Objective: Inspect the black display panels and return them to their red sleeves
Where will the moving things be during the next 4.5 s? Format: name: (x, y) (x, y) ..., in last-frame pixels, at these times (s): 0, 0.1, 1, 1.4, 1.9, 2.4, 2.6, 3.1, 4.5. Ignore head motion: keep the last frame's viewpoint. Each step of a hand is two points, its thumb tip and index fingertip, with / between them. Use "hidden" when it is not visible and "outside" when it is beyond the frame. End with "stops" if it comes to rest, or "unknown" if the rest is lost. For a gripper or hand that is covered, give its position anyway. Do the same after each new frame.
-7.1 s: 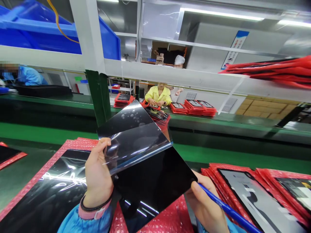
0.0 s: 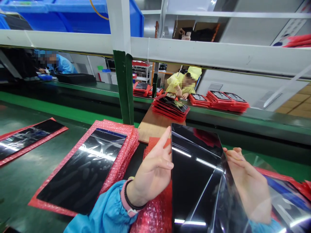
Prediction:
black display panel with clear film: (203, 180) (203, 180) (200, 180) (204, 181) (179, 193) (176, 193) (167, 196) (70, 180) (87, 161)
blue pen: (282, 190) (281, 191) (275, 188) (272, 187) (207, 159) (206, 162) (210, 167) (219, 175) (222, 216)
red bubble-wrap sleeve: (158, 204) (158, 204) (158, 204) (158, 204) (158, 204) (174, 218) (166, 226) (86, 188) (90, 162)
left hand: (174, 168)/(172, 126) (173, 168)/(171, 126) (172, 175)/(177, 125) (171, 175)/(180, 126) (142, 177)/(144, 162) (163, 169)/(157, 166) (159, 171)/(160, 156) (69, 143)/(85, 140) (149, 180)/(151, 169)

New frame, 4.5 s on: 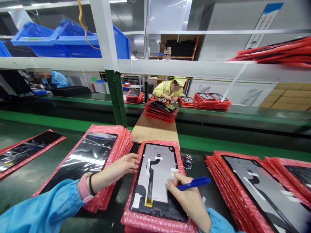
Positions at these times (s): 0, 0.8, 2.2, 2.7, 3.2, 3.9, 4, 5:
black display panel with clear film: (158, 179) (160, 171) (166, 148) (166, 150) (166, 147) (167, 147) (167, 147) (163, 137)
blue pen: (193, 184) (222, 186) (212, 157) (221, 160) (217, 159) (215, 157) (215, 157) (209, 154)
left hand: (139, 167)/(141, 159) (157, 161)/(156, 147) (157, 131)/(155, 121) (154, 128)/(152, 118) (148, 124)/(151, 118) (150, 126)/(151, 119) (150, 126)/(151, 119) (149, 127)/(149, 124)
right hand: (168, 181)/(179, 190) (191, 168)/(192, 174) (185, 136)/(196, 150) (189, 139)/(192, 152) (186, 139)/(184, 147) (184, 140)/(181, 139) (185, 140)/(182, 139) (187, 138)/(187, 130)

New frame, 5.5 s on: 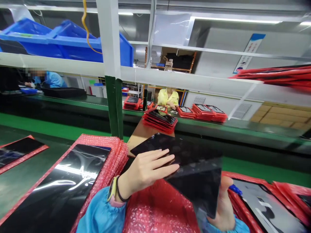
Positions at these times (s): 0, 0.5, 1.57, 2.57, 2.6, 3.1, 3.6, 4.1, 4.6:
black display panel with clear film: (185, 168) (187, 163) (179, 161) (148, 143) (148, 143) (149, 142) (154, 143) (158, 162) (155, 162)
blue pen: (235, 189) (227, 199) (232, 206) (191, 182) (189, 181) (202, 195) (211, 205) (234, 218) (247, 221)
left hand: (164, 169)/(176, 166) (177, 210)/(187, 215) (138, 137)/(140, 137) (135, 168)/(138, 171) (135, 169)/(138, 172) (117, 145)/(120, 145) (118, 139)/(120, 138) (119, 139)/(122, 140) unknown
right hand: (225, 174)/(196, 162) (209, 183)/(186, 163) (204, 180)/(191, 161) (170, 178)/(191, 148) (170, 178)/(192, 148) (180, 177)/(195, 149) (182, 190)/(184, 155) (194, 189)/(189, 176) (202, 186)/(191, 178)

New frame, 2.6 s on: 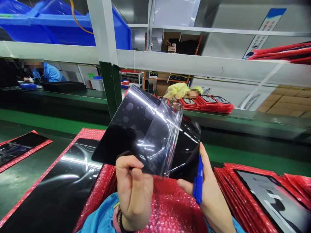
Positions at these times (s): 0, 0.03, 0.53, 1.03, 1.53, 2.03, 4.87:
black display panel with clear film: (151, 137) (151, 137) (152, 136) (158, 137) (162, 158) (159, 157) (204, 189)
blue pen: (199, 178) (197, 176) (213, 192) (226, 207) (254, 222) (268, 224) outside
left hand: (137, 166)/(141, 168) (137, 168)/(141, 170) (116, 141)/(120, 140) (118, 134)/(120, 132) (119, 133)/(122, 135) unknown
right hand: (176, 173)/(198, 141) (175, 173)/(199, 141) (187, 173)/(204, 143) (191, 189)/(191, 149) (204, 187)/(198, 172) (213, 183)/(199, 174) (252, 189)/(276, 199)

